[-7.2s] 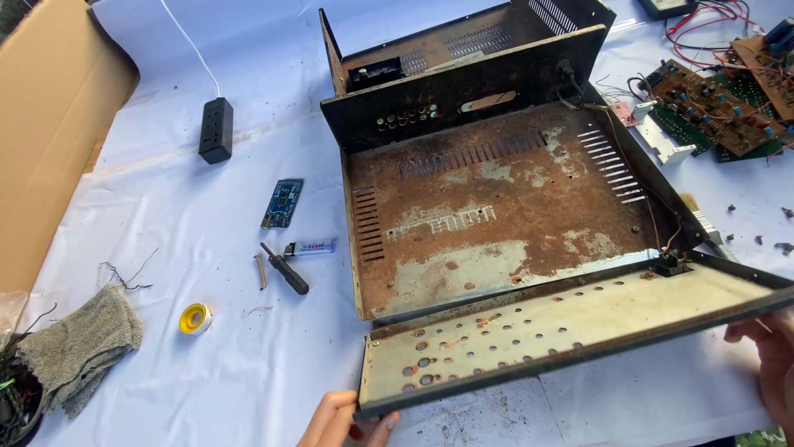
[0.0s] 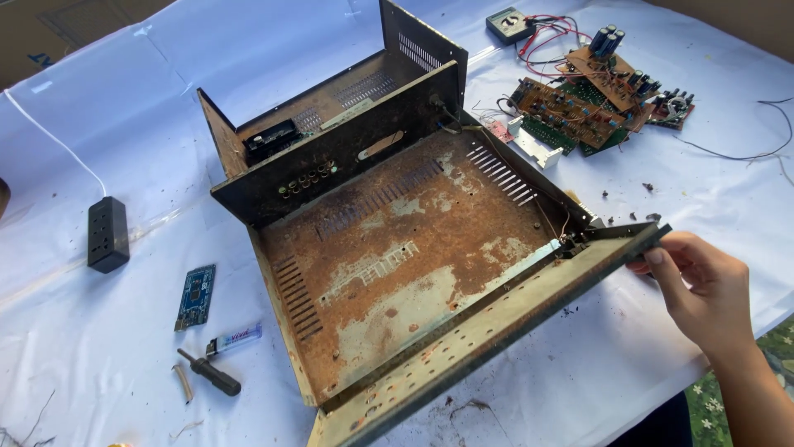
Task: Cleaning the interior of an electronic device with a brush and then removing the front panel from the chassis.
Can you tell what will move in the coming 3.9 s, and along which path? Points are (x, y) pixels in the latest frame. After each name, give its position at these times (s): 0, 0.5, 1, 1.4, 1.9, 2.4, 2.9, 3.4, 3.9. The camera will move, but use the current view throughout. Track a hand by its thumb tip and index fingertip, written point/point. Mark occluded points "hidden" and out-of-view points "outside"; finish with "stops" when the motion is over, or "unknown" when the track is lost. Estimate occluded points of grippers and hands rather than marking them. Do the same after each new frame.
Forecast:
metal front panel with holes: (494, 333) (517, 334) (533, 328) (543, 320) (546, 320) (549, 313) (548, 315) (548, 313) (549, 329)
right hand: (652, 256)/(642, 247) (662, 259)/(652, 266) (643, 273)/(648, 270) (643, 277)/(651, 273) (646, 279)/(650, 274) (644, 273)/(649, 266) (650, 272)/(656, 271) (648, 268)/(655, 277) (651, 286)/(657, 285)

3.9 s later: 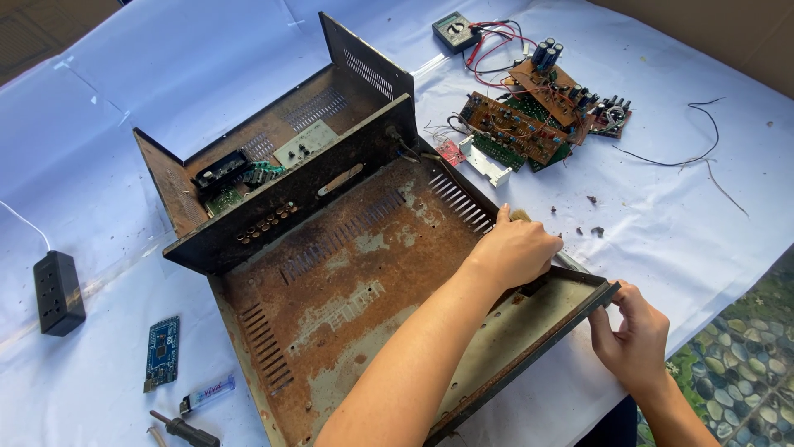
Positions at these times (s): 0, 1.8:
metal front panel with holes: (509, 346) (488, 364)
left hand: (541, 253)/(536, 259) (423, 109)/(440, 110)
right hand: (595, 300)/(600, 299) (623, 289)/(627, 295)

